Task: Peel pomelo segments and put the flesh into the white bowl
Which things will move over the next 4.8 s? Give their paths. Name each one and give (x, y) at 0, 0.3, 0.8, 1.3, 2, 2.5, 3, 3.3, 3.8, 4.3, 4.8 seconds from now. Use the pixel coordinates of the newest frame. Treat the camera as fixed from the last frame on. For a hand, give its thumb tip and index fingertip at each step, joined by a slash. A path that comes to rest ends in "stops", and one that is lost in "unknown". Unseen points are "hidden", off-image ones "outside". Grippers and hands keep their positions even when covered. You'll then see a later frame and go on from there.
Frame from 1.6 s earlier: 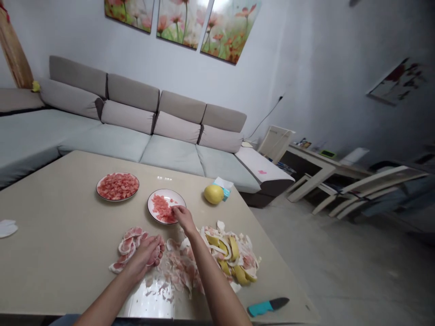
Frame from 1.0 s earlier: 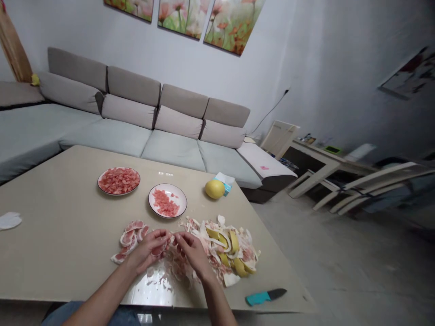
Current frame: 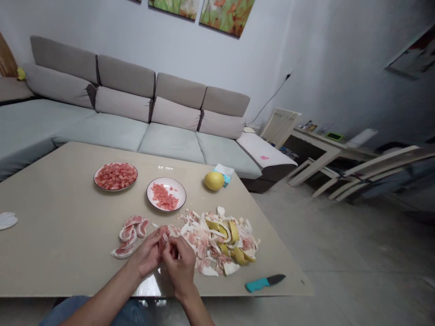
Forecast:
pink pomelo segment: (164, 238) (161, 239) (175, 240) (174, 242) (172, 243) (173, 243) (174, 243) (173, 245) (173, 245) (173, 244) (176, 248)
left hand: (166, 230)/(164, 228) (162, 225)/(167, 222) (176, 241)/(177, 235) (179, 246)/(175, 240) (177, 247)/(173, 241) (176, 247)/(173, 242) (174, 246)/(172, 242) (176, 248)/(172, 242) (178, 246)/(175, 250) (173, 244)/(176, 250) (175, 250)/(177, 257)
right hand: (167, 244)/(164, 248) (176, 245)/(173, 254) (178, 249)/(179, 234) (180, 243)/(176, 242) (176, 245)/(174, 244) (179, 241)/(177, 244) (176, 245)/(176, 244) (178, 244)/(175, 245) (178, 244)/(176, 244) (176, 247)/(175, 241) (178, 251)/(175, 248)

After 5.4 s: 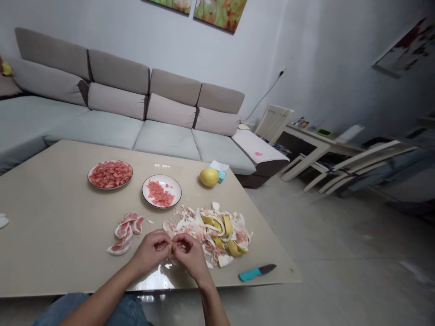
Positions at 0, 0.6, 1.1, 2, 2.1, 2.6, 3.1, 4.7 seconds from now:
pink pomelo segment: (171, 243) (170, 242) (169, 242) (169, 241) (171, 240) (171, 240) (166, 237) (159, 240)
left hand: (172, 245)/(173, 251) (173, 241)/(171, 246) (172, 241)/(170, 245) (172, 241)/(172, 242) (172, 240)/(172, 240) (171, 242)/(174, 243) (170, 235)/(169, 237) (166, 234)/(166, 228)
right hand: (172, 246)/(172, 243) (176, 243)/(176, 240) (182, 243)/(181, 239) (172, 250)/(173, 232) (172, 246)/(172, 237) (173, 242)/(172, 243) (180, 237)/(177, 241) (175, 201)/(172, 201)

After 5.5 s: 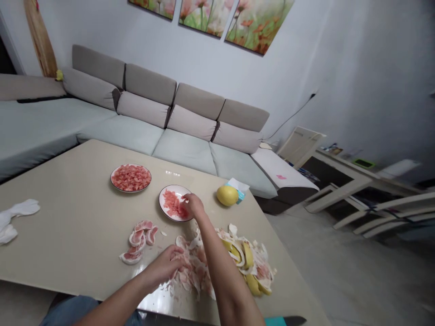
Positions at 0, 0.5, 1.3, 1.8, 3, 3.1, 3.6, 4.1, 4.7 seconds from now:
pink pomelo segment: (177, 257) (182, 250) (179, 264) (180, 272) (180, 271) (180, 272) (178, 271) (179, 267) (176, 266)
left hand: (184, 263)/(185, 255) (189, 258)/(183, 232) (181, 266)/(176, 257) (180, 272)/(179, 260) (185, 275)/(183, 265) (183, 273)/(183, 263) (182, 271)/(185, 265) (181, 266)/(183, 255) (182, 263)/(184, 264)
right hand: (182, 198)/(183, 195) (195, 249)/(189, 246) (183, 272)/(179, 270) (184, 273)/(181, 279) (184, 276)/(181, 281) (186, 277)/(183, 281) (194, 273)/(189, 271) (201, 272)/(194, 271) (180, 268)/(175, 270)

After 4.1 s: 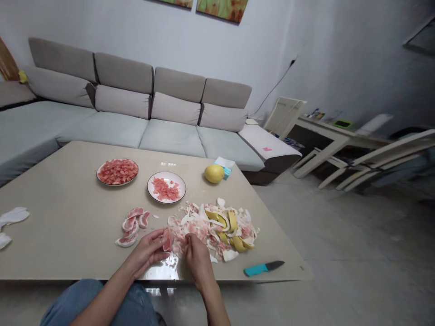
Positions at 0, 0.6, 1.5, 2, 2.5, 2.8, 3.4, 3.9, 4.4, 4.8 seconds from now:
pink pomelo segment: (167, 240) (164, 240) (151, 238) (161, 239) (168, 238) (166, 244) (159, 238) (164, 242) (165, 248) (166, 248)
left hand: (168, 239)/(171, 231) (168, 236)/(172, 237) (153, 223)/(160, 232) (164, 236)/(167, 228) (169, 245)/(169, 234) (165, 241)/(168, 240) (160, 236)/(163, 230) (169, 249)/(169, 238) (170, 256)/(177, 239) (170, 257)/(170, 247)
right hand: (190, 241)/(183, 242) (168, 240)/(164, 243) (200, 228)/(197, 230) (197, 236)/(190, 229) (174, 236)/(172, 239) (174, 237)/(171, 245) (190, 234)/(188, 236) (185, 240)/(179, 240) (171, 249)/(167, 251) (173, 248)/(170, 255)

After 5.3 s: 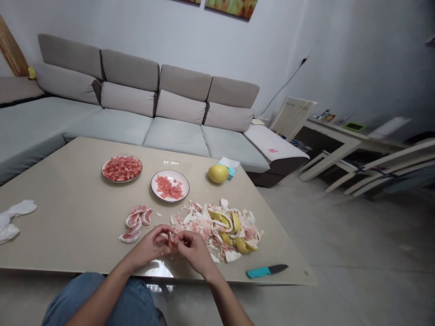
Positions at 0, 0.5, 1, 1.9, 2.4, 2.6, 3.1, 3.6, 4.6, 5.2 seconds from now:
pink pomelo segment: (171, 239) (171, 240) (170, 238) (171, 238) (170, 240) (170, 240) (169, 237) (163, 239) (167, 238) (166, 236)
left hand: (172, 251)/(174, 234) (171, 242)/(172, 238) (173, 241)/(173, 233) (171, 242)/(171, 233) (171, 238)/(172, 233) (171, 236)/(172, 231) (167, 232)/(170, 226) (167, 228)/(165, 234) (169, 236)/(169, 237) (168, 233)/(168, 238)
right hand: (174, 240)/(172, 246) (174, 239)/(174, 245) (175, 234)/(171, 239) (173, 236)/(171, 240) (175, 233)/(172, 238) (176, 232)/(172, 237) (176, 231)/(173, 233) (166, 233)/(164, 238) (169, 238)/(172, 229) (171, 241)/(167, 231)

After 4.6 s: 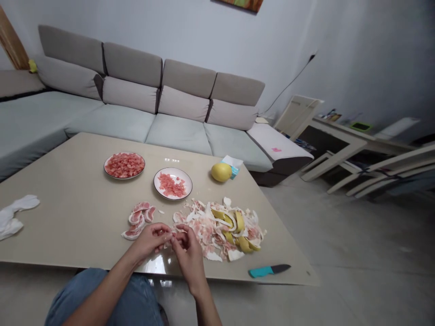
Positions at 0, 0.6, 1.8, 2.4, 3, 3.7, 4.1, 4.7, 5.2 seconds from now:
pink pomelo segment: (171, 236) (170, 234) (172, 238) (172, 241) (171, 241) (172, 241) (168, 232) (167, 227) (170, 233)
left hand: (173, 234)/(173, 235) (172, 232)/(171, 236) (177, 242)/(173, 242) (176, 243)/(179, 244) (172, 243)/(175, 248) (177, 240)/(172, 249) (173, 229)/(168, 239) (170, 225)/(168, 229) (171, 230)/(171, 228)
right hand: (173, 236)/(176, 227) (175, 239)/(171, 229) (175, 236)/(176, 238) (175, 244)/(173, 239) (176, 242)/(173, 242) (178, 241)/(175, 245) (183, 199)/(178, 197) (173, 226)/(171, 223) (174, 234)/(172, 239)

